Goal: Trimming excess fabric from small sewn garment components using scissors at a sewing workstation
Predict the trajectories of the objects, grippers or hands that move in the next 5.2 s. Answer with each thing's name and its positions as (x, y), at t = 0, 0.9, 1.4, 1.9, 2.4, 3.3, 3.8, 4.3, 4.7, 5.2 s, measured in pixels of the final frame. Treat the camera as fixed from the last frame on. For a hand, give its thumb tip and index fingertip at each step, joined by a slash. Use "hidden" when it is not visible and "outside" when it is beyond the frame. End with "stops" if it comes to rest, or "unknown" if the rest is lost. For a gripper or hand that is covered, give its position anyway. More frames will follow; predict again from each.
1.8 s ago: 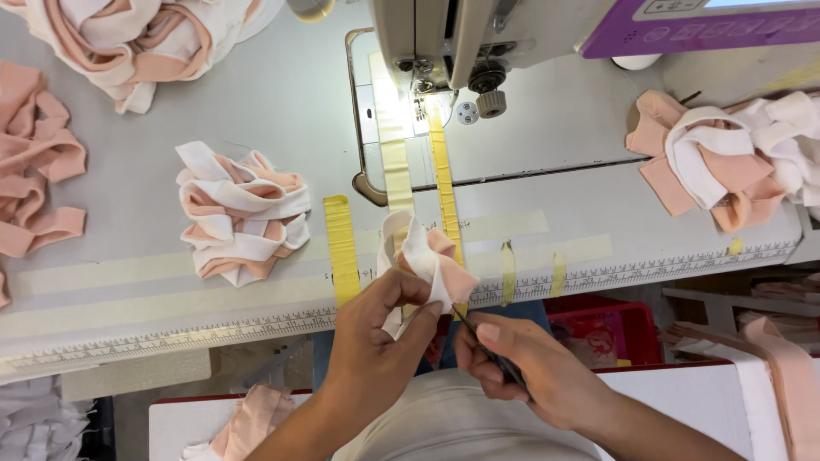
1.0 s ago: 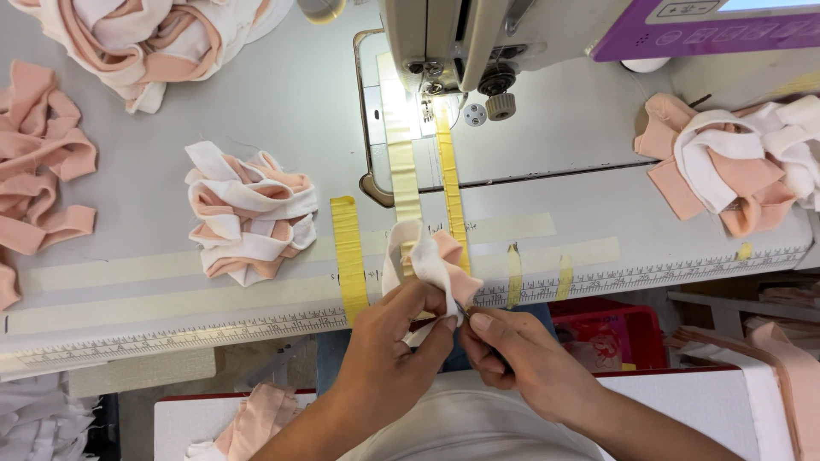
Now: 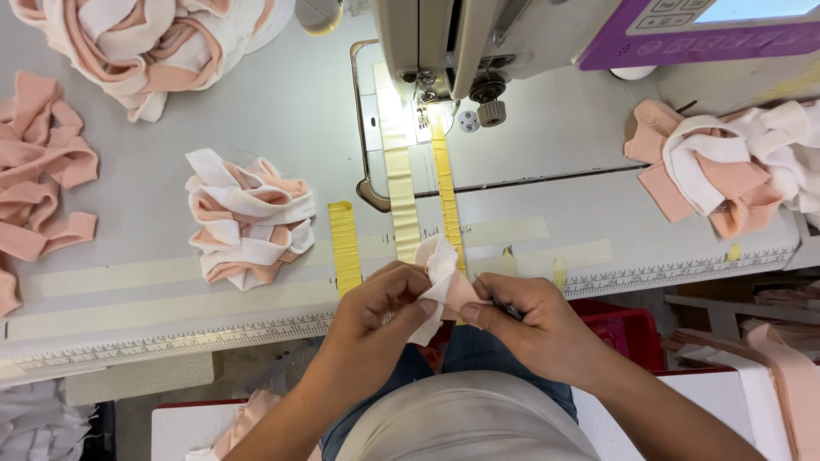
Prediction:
black thread snips: (507, 309) (487, 345) (499, 287) (481, 301) (507, 364) (452, 316) (449, 332) (449, 324) stops
white fabric band: (436, 282) (421, 274) (421, 275) (424, 276) (419, 295) (410, 280) stops
pink fabric band: (459, 292) (453, 275) (450, 285) (450, 269) (443, 268) stops
left hand: (431, 301)/(427, 307) (428, 310)/(410, 330) (428, 313)/(417, 332) (428, 303)/(422, 308) (414, 296)/(400, 308) (423, 306)/(418, 320) (412, 303)/(408, 316) (414, 308)/(414, 316) (417, 308)/(416, 316) (420, 311)/(420, 321)
right hand: (466, 306)/(495, 323) (476, 320)/(467, 361) (461, 300)/(466, 310) (447, 310)/(483, 327) (488, 323)/(463, 356) (457, 321)/(435, 330) (453, 343)/(418, 326) (457, 331)/(425, 332) (457, 329)/(433, 340) (459, 327)/(425, 308)

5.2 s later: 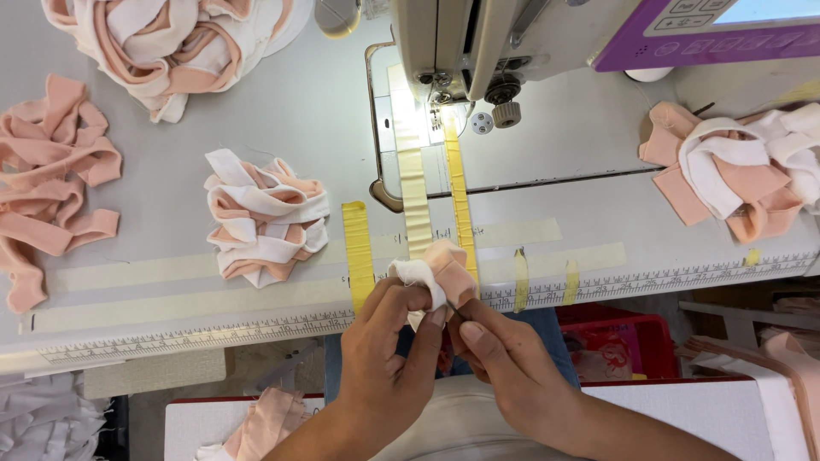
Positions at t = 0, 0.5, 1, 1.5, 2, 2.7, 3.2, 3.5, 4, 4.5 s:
black thread snips: (461, 319) (496, 280) (504, 281) (462, 313) (463, 313) (472, 317) (495, 350) (489, 352) stops
white fabric band: (419, 282) (434, 291) (441, 279) (424, 275) (424, 278) (436, 295) (441, 296) (433, 291) stops
left hand: (431, 308)/(431, 318) (415, 302)/(417, 313) (440, 292)/(431, 307) (427, 288)/(428, 298) (426, 292)/(431, 300) (444, 309)/(441, 325) (444, 310)/(430, 332) (435, 305)/(423, 329) (435, 309)/(424, 331) (434, 312)/(424, 331)
right hand: (469, 325)/(436, 306) (465, 298)/(483, 321) (470, 294)/(475, 300) (468, 332)/(436, 314) (469, 323)/(439, 321) (479, 319)/(464, 338) (486, 319)/(471, 357) (485, 331)/(475, 372) (482, 328)/(478, 368) (480, 331)/(484, 373)

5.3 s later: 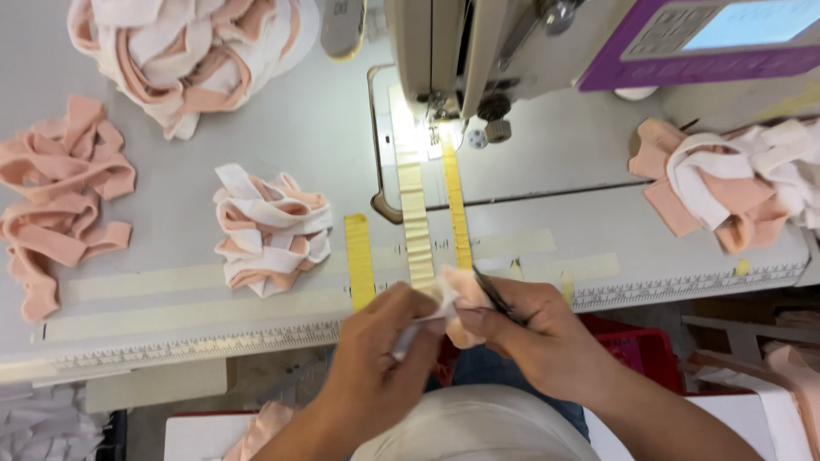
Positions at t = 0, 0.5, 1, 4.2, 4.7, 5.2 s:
black thread snips: (497, 298) (715, 184) (501, 243) (597, 197) stops
white fabric band: (430, 307) (227, 260) (247, 234) hidden hidden hidden
pink fabric band: (464, 305) (607, 216) (558, 218) hidden hidden hidden
left hand: (414, 316)/(417, 326) (118, 330)/(111, 334) (143, 213)/(142, 213) (90, 222)/(82, 219) (111, 187)/(100, 195) (191, 169)/(190, 181)
right hand: (471, 314)/(451, 287) (682, 195)/(679, 195) (502, 247)/(494, 226) (726, 246)/(721, 207) unknown

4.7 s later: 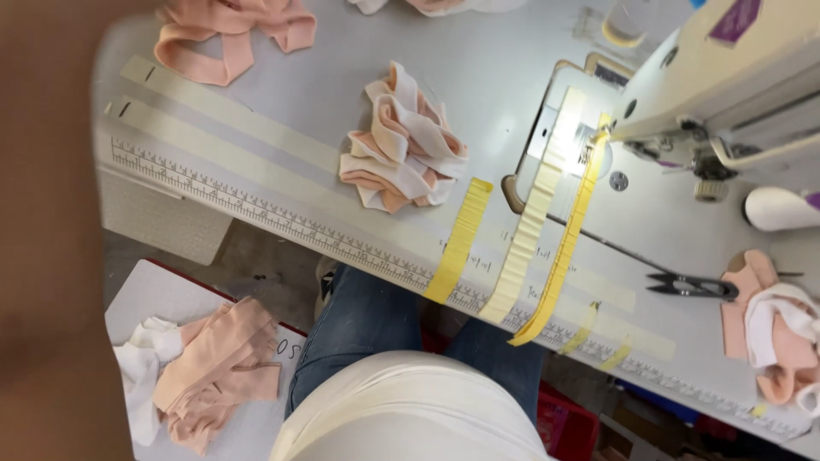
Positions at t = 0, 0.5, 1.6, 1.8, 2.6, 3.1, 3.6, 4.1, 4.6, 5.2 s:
black thread snips: (693, 286) (693, 286) (677, 328) (633, 258) (643, 278) (678, 294) (710, 328) (714, 345) (653, 340) (623, 324)
white and pink layered fabric loop: hidden (418, 75) (496, 158) (551, 264) (549, 246) (568, 257) (613, 302) (605, 302) (590, 312) (592, 249)
left hand: (272, 9)/(254, 10) (413, 47)/(409, 58) (526, 190)/(520, 178) (574, 239)/(555, 255) (511, 217)/(530, 194) (516, 277)/(524, 259) (581, 336)/(557, 340) (560, 306)/(559, 321) (573, 301)/(581, 314) (572, 277)/(611, 260)

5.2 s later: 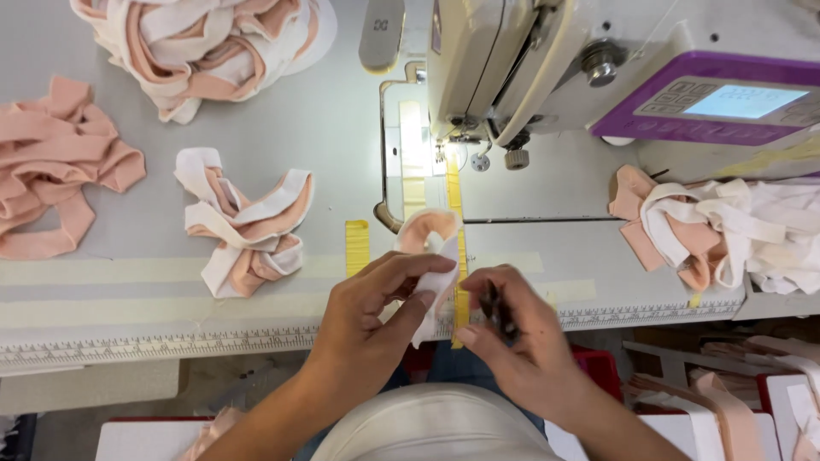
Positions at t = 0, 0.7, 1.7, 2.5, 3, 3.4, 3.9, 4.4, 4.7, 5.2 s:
black thread snips: (497, 311) (472, 314) (473, 311) (464, 312) (474, 302) (469, 306) (468, 306) (506, 294) (502, 317) (483, 309)
white and pink layered fabric loop: (432, 262) (442, 270) (453, 278) (453, 286) (451, 283) (454, 277) (454, 277) (452, 281) (456, 275) (446, 288)
left hand: (427, 295)/(450, 265) (439, 328)/(472, 279) (442, 314)/(466, 286) (452, 330)/(467, 290) (440, 305)/(456, 278) (443, 311)/(453, 278) (445, 317)/(457, 281) (434, 306)/(439, 287) (444, 316)/(448, 301) (433, 318)/(429, 314)
right hand: (462, 323)/(463, 294) (466, 313)/(492, 308) (474, 316)/(493, 300) (465, 318)/(483, 301) (477, 309)/(493, 296) (468, 311)/(490, 297) (468, 313)/(487, 301) (454, 301)/(473, 321) (463, 306)/(452, 315) (454, 303)/(455, 311)

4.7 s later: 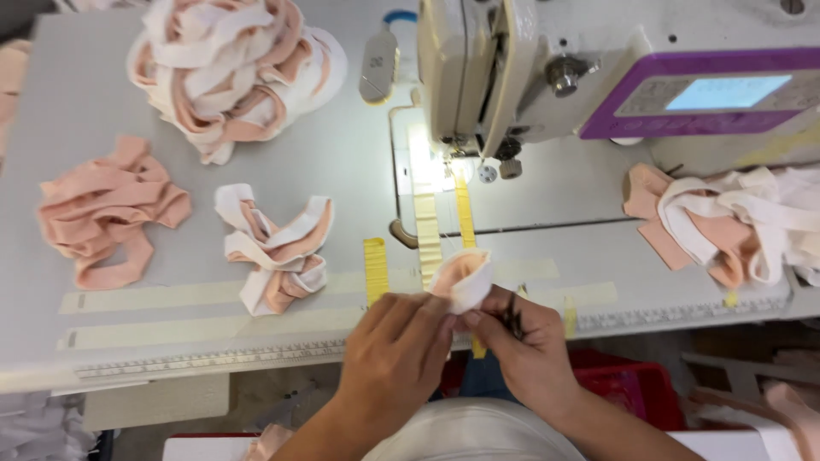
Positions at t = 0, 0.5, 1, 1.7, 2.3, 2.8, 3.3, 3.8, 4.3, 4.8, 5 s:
black thread snips: (511, 320) (497, 315) (488, 326) (488, 329) (496, 327) (518, 282) (482, 350) (479, 350) (514, 298) (501, 325) (513, 345)
white and pink layered fabric loop: (461, 282) (457, 295) (447, 310) (447, 304) (451, 307) (449, 314) (448, 299) (450, 295) (464, 310) (466, 316) (474, 320)
left hand: (448, 318)/(452, 305) (444, 324)/(440, 320) (429, 325)/(430, 320) (426, 290)/(420, 301) (423, 298)/(434, 282) (432, 298)/(430, 313) (444, 307)/(437, 306) (443, 308)/(442, 311) (454, 328)/(442, 335) (453, 326)/(439, 324) (452, 321)/(447, 323)
right hand: (473, 311)/(463, 321) (468, 311)/(470, 318) (469, 325)/(467, 335) (454, 313)/(482, 336) (464, 316)/(476, 336) (488, 287)/(491, 292) (474, 326)/(464, 369) (474, 327)/(467, 368) (484, 309)/(470, 301) (461, 318)/(499, 340) (473, 335)/(510, 353)

